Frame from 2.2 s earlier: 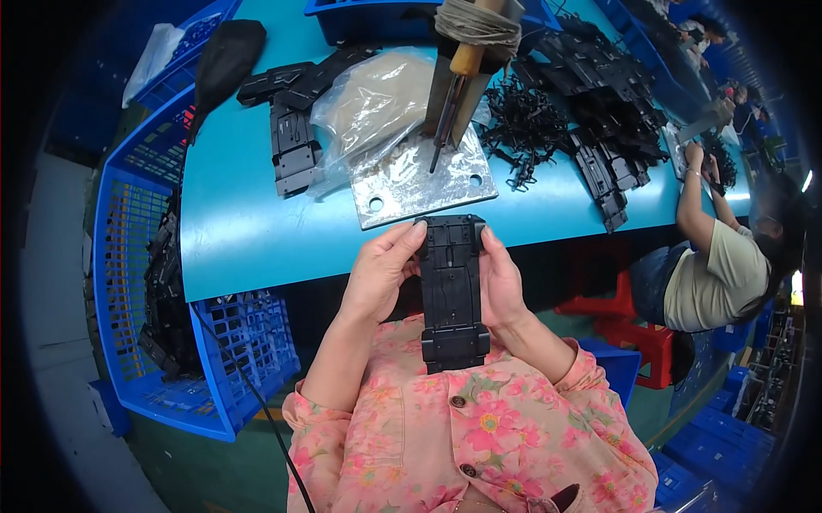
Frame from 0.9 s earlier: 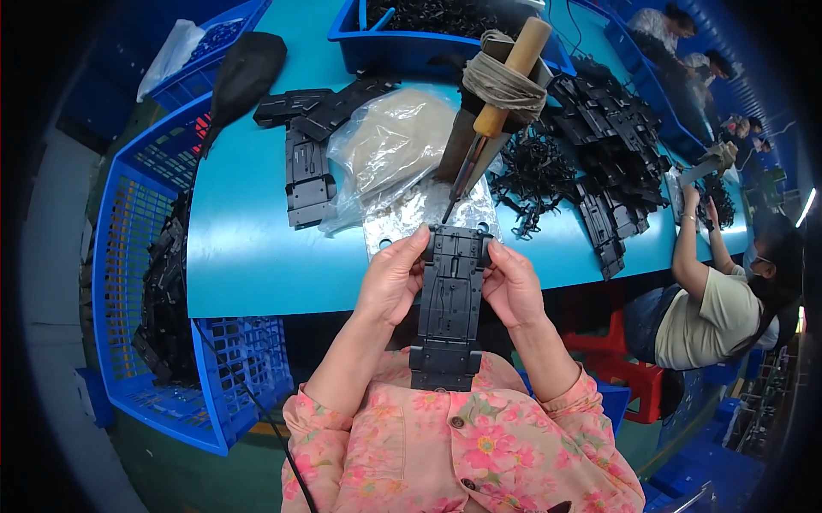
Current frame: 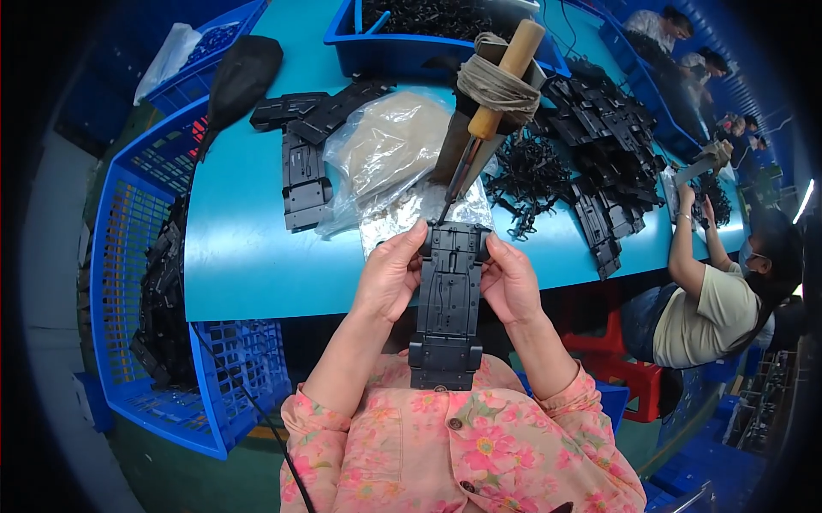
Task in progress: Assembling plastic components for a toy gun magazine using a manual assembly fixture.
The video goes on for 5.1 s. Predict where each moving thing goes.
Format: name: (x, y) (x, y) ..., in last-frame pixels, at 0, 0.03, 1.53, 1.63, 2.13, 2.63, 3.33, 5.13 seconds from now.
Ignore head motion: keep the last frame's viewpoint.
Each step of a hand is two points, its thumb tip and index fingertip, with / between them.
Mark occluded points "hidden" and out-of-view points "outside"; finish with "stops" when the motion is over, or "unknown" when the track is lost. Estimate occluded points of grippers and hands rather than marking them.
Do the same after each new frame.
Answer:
black plastic chassis plate: (450, 303) (449, 303) (449, 304) (450, 304) (450, 303) (450, 302) (439, 302) (407, 297)
left hand: (419, 223)/(435, 232) (419, 223)/(435, 232) (421, 219)/(438, 229) (421, 219)/(438, 229) (420, 218)/(437, 228) (422, 218)/(436, 227) (411, 224)/(425, 233) (384, 214)/(399, 222)
right hand: (495, 237)/(472, 238) (496, 237)/(472, 238) (498, 237)/(473, 240) (500, 236)/(474, 238) (498, 236)/(474, 239) (497, 235)/(474, 238) (486, 238)/(465, 241) (461, 235)/(440, 239)

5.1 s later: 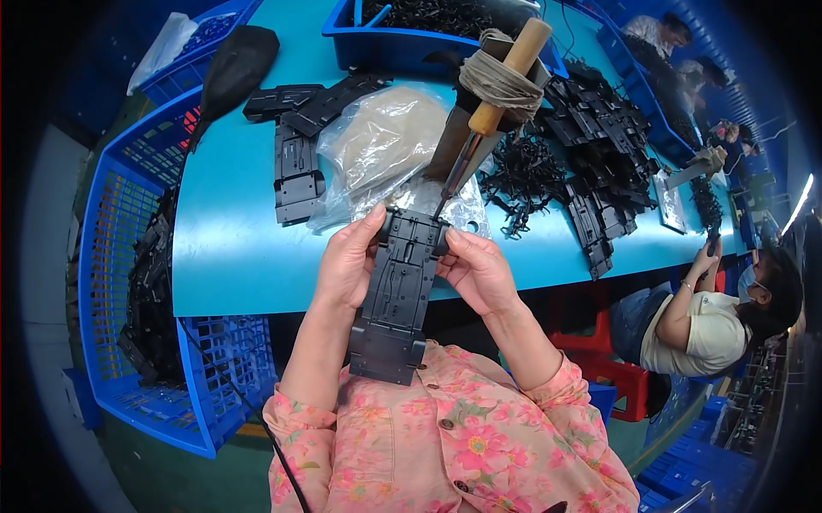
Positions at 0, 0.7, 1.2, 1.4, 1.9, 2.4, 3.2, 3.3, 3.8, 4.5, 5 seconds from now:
black plastic chassis plate: (399, 294) (400, 294) (402, 294) (403, 294) (404, 295) (405, 294) (440, 278) stops
left hand: (378, 209)/(392, 217) (377, 206)/(393, 217) (379, 207)/(394, 216) (379, 206)/(395, 216) (378, 205)/(396, 216) (378, 207)/(395, 216) (421, 189)/(429, 207) (422, 188)/(430, 206) (426, 187)/(434, 205) stops
right hand: (455, 231)/(433, 236) (456, 230)/(434, 234) (456, 230)/(436, 233) (456, 229)/(438, 233) (456, 229)/(438, 231) (456, 228)/(438, 233) (490, 214)/(470, 216) (492, 213)/(473, 214) (497, 216)/(478, 217) (499, 212)/(474, 212) (498, 209)/(478, 214)

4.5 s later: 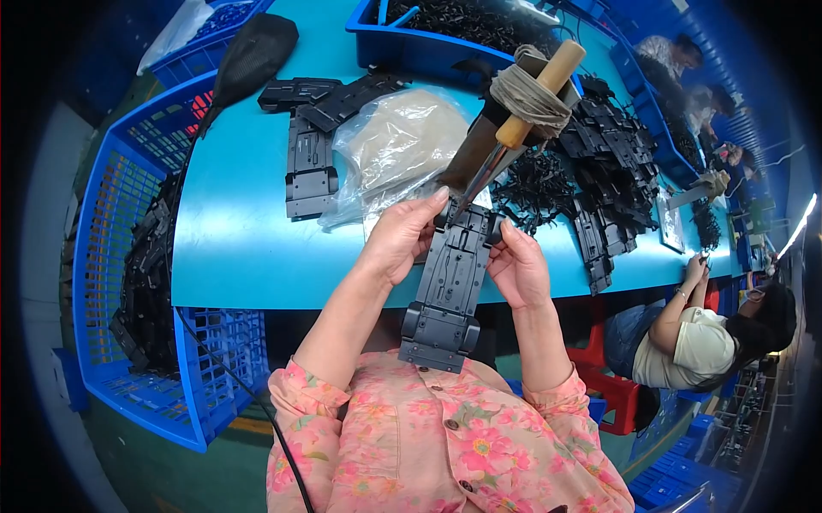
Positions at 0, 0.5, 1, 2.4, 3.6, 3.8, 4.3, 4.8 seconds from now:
black plastic chassis plate: (452, 283) (451, 284) (450, 284) (414, 273) stops
left hand: (442, 192)/(446, 210) (443, 188)/(448, 209) (444, 188)/(449, 209) (406, 183)/(413, 192) (406, 178)/(414, 193) stops
right hand: (511, 223)/(486, 221) (510, 220)/(490, 223) (510, 220)/(492, 223) (475, 214)/(455, 212) stops

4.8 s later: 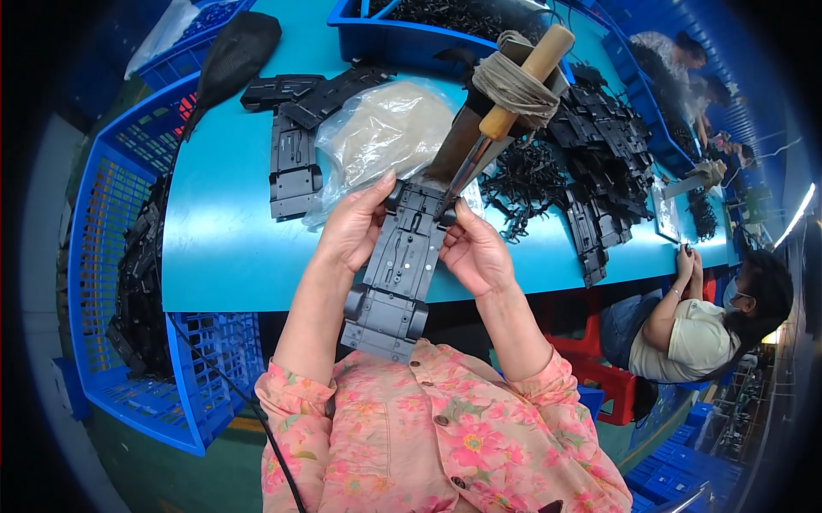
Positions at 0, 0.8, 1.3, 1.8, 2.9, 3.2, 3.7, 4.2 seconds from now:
black plastic chassis plate: (401, 267) (414, 318) hidden hidden hidden hidden hidden hidden
black plastic chassis plate: (294, 162) (294, 162) (294, 162) (288, 156) (264, 246) (276, 239) (269, 252) (368, 320)
small black plastic clip: hidden hidden hidden hidden (511, 238) (517, 239) (520, 237) (444, 310)
left hand: (392, 171)/(401, 183) (354, 227)/(375, 245) (298, 253)/(322, 256) (296, 180)/(265, 158) (276, 287)/(233, 237) (283, 282)/(244, 235) (267, 247)/(242, 223) (380, 319)/(376, 277)
right hand: (464, 205)/(444, 202) (480, 261)/(472, 266) (667, 187)/(660, 177) (581, 223)/(573, 214) (526, 253)/(523, 245) (519, 252)/(523, 246) (523, 245)/(531, 233) (454, 317)/(447, 296)

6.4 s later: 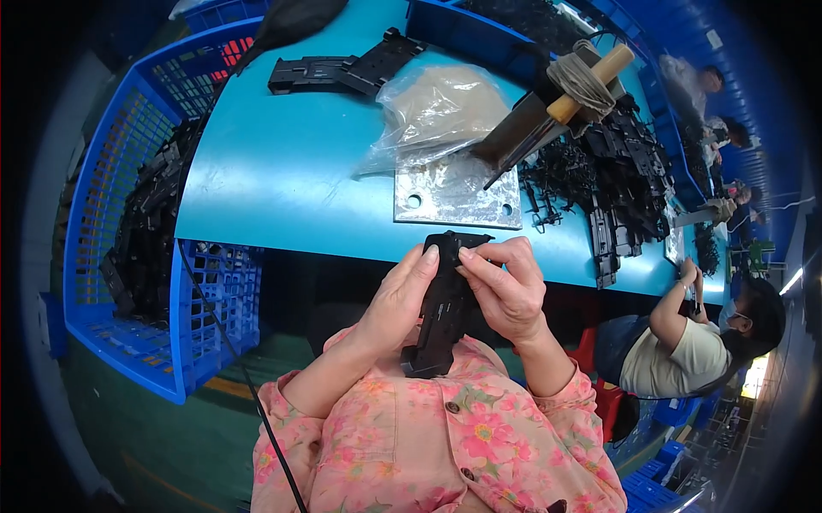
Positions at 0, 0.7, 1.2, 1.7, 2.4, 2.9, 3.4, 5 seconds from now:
small black plastic clip: (456, 253) (451, 258) (448, 255) (441, 257) (449, 259) (446, 257) (447, 262) (454, 271)
left hand: (431, 249)/(461, 253) (429, 258)/(454, 255) (430, 256)/(454, 251) (426, 259)/(451, 257) (431, 245)/(437, 242) (430, 245)/(437, 240) (429, 255)/(433, 250) (443, 275)/(434, 263)
right hand: (466, 270)/(467, 255) (463, 274)/(464, 262) (459, 272)/(465, 258) (457, 273)/(456, 261) (472, 272)/(467, 251) (467, 268)/(463, 253) (467, 276)/(467, 265) (472, 283)/(472, 273)

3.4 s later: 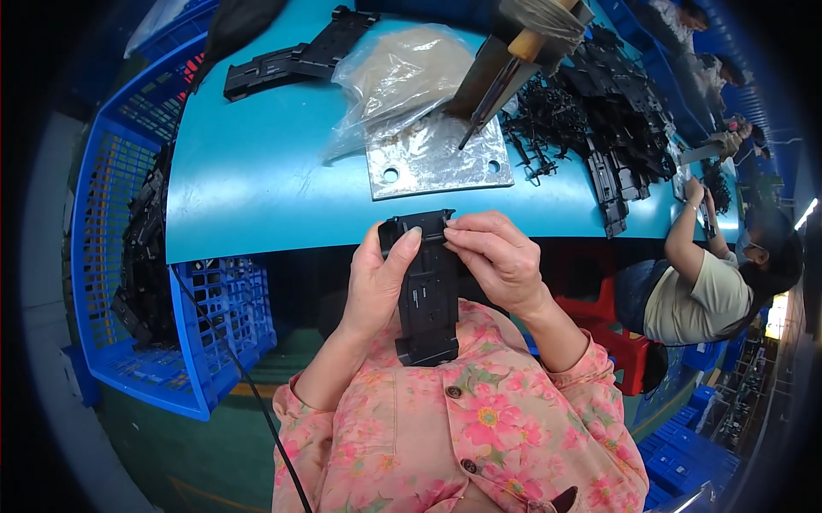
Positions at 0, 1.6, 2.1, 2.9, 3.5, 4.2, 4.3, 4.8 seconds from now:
black plastic chassis plate: (425, 289) (425, 291) (420, 228) (458, 269) (449, 262) (454, 247) (457, 242) (461, 241)
left hand: (412, 230)/(418, 224) (428, 250)/(419, 238) (401, 214)/(411, 190) (428, 198)/(440, 194) (421, 190)/(435, 188) (428, 165)/(444, 175) (433, 160)/(448, 171) (438, 160)/(452, 165)
right hand: (458, 246)/(455, 235) (464, 253)/(460, 244) (420, 224)/(429, 172) (498, 205)/(467, 197) (486, 192)/(469, 193) (496, 180)/(481, 182) (501, 179)/(481, 178) (511, 177)/(489, 173)

